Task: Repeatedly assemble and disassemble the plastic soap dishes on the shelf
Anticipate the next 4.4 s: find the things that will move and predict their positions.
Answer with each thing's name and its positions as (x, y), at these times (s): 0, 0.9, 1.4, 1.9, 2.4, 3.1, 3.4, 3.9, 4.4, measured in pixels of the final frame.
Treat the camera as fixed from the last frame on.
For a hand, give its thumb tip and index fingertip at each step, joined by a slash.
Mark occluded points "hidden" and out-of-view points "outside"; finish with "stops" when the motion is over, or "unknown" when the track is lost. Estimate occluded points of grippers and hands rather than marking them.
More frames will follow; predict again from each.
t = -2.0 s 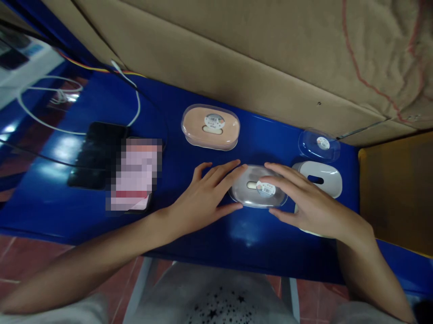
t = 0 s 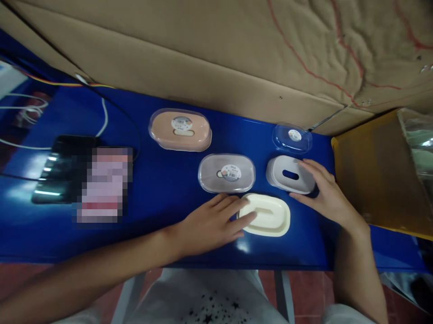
gray slotted soap dish insert: (291, 175) (263, 211) (261, 206) (258, 203) (254, 193) (254, 200) (253, 199) (247, 187) (245, 188)
clear lid with sticker: (292, 138) (292, 138) (292, 138) (292, 138) (292, 138) (288, 147) (285, 161) (252, 190) (249, 191)
left hand: (241, 230)/(255, 216) (246, 225)/(259, 201) (241, 217)/(253, 198) (238, 212)/(251, 194) (236, 205)/(246, 186) (238, 213)/(243, 193) (237, 214)/(242, 194) (237, 208)/(240, 173) (239, 208)/(240, 176)
right hand: (293, 192)/(299, 162) (266, 233)/(266, 195) (263, 226)/(262, 191) (266, 222)/(261, 195) (263, 214)/(253, 192) (286, 163)/(290, 142) (282, 176)/(288, 148) (262, 214)/(259, 180) (257, 214)/(248, 186)

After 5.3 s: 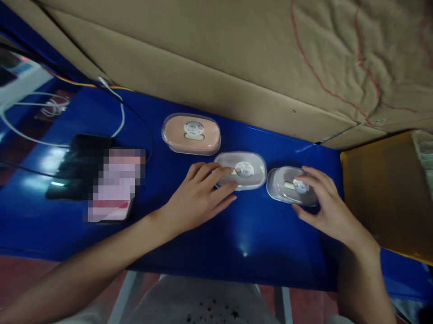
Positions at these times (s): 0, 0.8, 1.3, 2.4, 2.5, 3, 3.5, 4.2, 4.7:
peach slotted soap dish insert: (192, 136) (192, 136) (192, 136) (185, 177) (187, 179) (191, 173) (190, 174) (180, 142) (190, 153)
large clear lid with sticker: (191, 131) (191, 131) (191, 131) (179, 164) (188, 140) (197, 133) stops
large cream soap dish base: hidden hidden hidden hidden hidden hidden hidden (166, 193) (171, 205)
gray slotted soap dish insert: (239, 172) (241, 201) (240, 203) (234, 203) stops
clear lid with sticker: (240, 169) (242, 199) (241, 202) (235, 203) stops
gray slotted soap dish insert: (291, 185) (291, 208) (290, 208) (299, 232) stops
clear lid with sticker: (294, 185) (294, 209) (293, 208) (301, 234) stops
left hand: (230, 192)/(235, 185) (236, 218)/(249, 197) (238, 228)/(247, 196) (168, 162)/(172, 135) (180, 171)/(185, 150) (189, 193)/(190, 176) (191, 192)/(195, 182) (182, 155)/(184, 153) (192, 175)/(194, 168)
right hand: (294, 203)/(295, 181) (294, 226)/(290, 193) (292, 223)/(288, 192) (188, 182)/(174, 147) (192, 163)/(185, 133) (211, 154)/(202, 127) (216, 177)/(208, 159) (182, 200)/(190, 188) (167, 245)/(178, 227)

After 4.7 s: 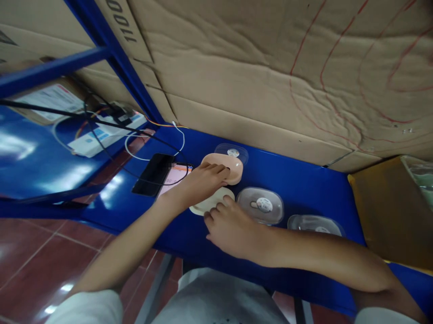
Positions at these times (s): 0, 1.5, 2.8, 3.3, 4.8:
peach slotted soap dish insert: (223, 168) (219, 178) stops
large cream soap dish base: (211, 202) (206, 209) stops
gray slotted soap dish insert: (260, 206) (260, 206) (271, 182) (262, 189) (264, 188)
clear lid with sticker: (261, 204) (263, 164) stops
cream soap dish base: hidden hidden (261, 212) (254, 225) (259, 221)
clear lid with sticker: (317, 227) (317, 227) (317, 227) (317, 227) (303, 177)
left hand: (224, 183)/(225, 179) (250, 219)/(250, 211) (247, 233)/(251, 232) (246, 248)/(247, 248) (240, 241)/(249, 240)
right hand: (204, 235)/(212, 223) (260, 178)/(254, 156) (274, 199)/(270, 188) (263, 207)/(258, 197) (295, 190)/(293, 163)

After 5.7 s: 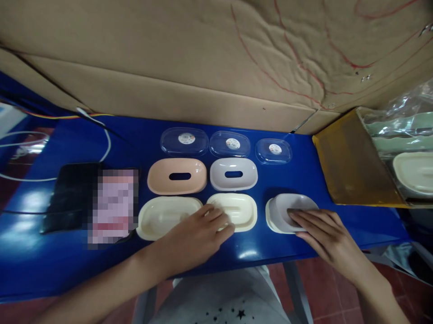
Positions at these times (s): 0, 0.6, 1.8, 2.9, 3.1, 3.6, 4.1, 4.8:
peach slotted soap dish insert: (177, 176) (177, 176) (184, 175) (180, 217) (185, 212) (183, 209) (183, 209) (188, 207)
large clear lid with sticker: (184, 141) (184, 141) (184, 141) (184, 141) (184, 141) (187, 140) (188, 198) (187, 204)
gray slotted soap dish insert: (294, 212) (279, 178) (286, 186) stops
left hand: (217, 237)/(229, 232) (221, 233)/(228, 231) (191, 188)/(199, 162) (177, 236)/(191, 208) (185, 231)/(195, 202) (202, 154)/(196, 123) (199, 213)/(196, 174) (198, 221)/(193, 188)
right hand: (301, 235)/(292, 215) (281, 195)/(274, 184) (220, 252)/(206, 230) (223, 248)/(212, 228) stops

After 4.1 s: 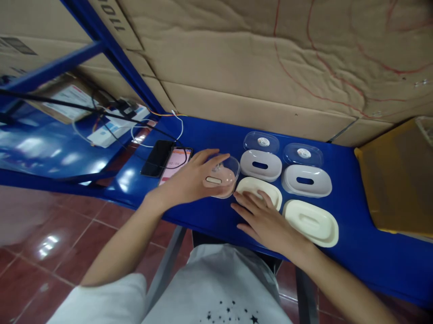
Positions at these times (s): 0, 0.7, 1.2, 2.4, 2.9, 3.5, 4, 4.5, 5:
peach slotted soap dish insert: (214, 182) (217, 181) (219, 170) (220, 137) stops
large clear lid with sticker: (219, 173) (218, 179) (219, 167) (220, 133) stops
gray slotted soap dish insert: (260, 166) (260, 166) (260, 166) (266, 163) (255, 187) (255, 188) (251, 184) (246, 178) (248, 180)
clear lid with sticker: (261, 142) (261, 142) (261, 142) (261, 142) (261, 142) (261, 142) (261, 140) (260, 154) (250, 177)
left hand: (224, 187)/(229, 156) (222, 195)/(224, 168) (227, 181)/(226, 156) (246, 201)/(257, 189) (246, 199)/(262, 183) (247, 201)/(259, 181) (242, 198)/(252, 175) (236, 191)/(243, 164) (241, 196)/(248, 156)
right hand: (239, 224)/(231, 206) (239, 224)/(231, 206) (239, 224)/(231, 206) (275, 178)/(270, 173) (259, 204)/(256, 198) (254, 210)/(253, 200) (267, 156)/(264, 136) (263, 167)/(264, 148) (256, 195)/(252, 173)

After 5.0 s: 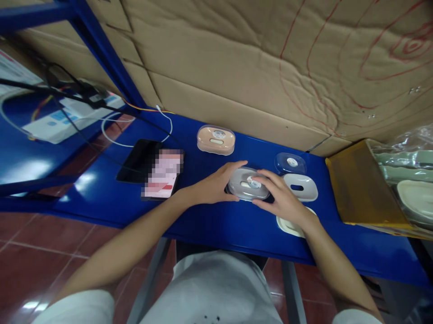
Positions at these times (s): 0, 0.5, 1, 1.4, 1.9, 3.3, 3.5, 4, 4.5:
gray slotted soap dish insert: (248, 185) (253, 172) (252, 152) stops
clear lid with sticker: (249, 183) (254, 170) (253, 149) stops
gray slotted soap dish insert: (299, 187) (299, 187) (299, 187) (299, 187) (297, 186) (258, 196) (257, 195) (255, 186) (257, 190)
clear lid with sticker: (291, 163) (291, 163) (291, 163) (291, 163) (291, 163) (291, 163) (291, 163) (285, 175) (260, 188)
cream soap dish base: (295, 222) (295, 222) (295, 222) (284, 217) (259, 201) hidden hidden hidden hidden
left hand: (238, 201)/(246, 162) (237, 187)/(247, 164) (237, 187)/(247, 174) (246, 213)/(259, 191) (244, 212)/(258, 187) (248, 213)/(259, 182) (248, 209)/(257, 180) (243, 200)/(252, 171) (246, 203)/(252, 165)
right hand: (254, 200)/(251, 179) (258, 184)/(255, 166) (278, 180)/(274, 166) (274, 221)/(271, 214) (290, 202)/(288, 186) (254, 214)/(243, 202) (270, 200)/(257, 188) (281, 187)/(285, 166) (266, 205)/(266, 179)

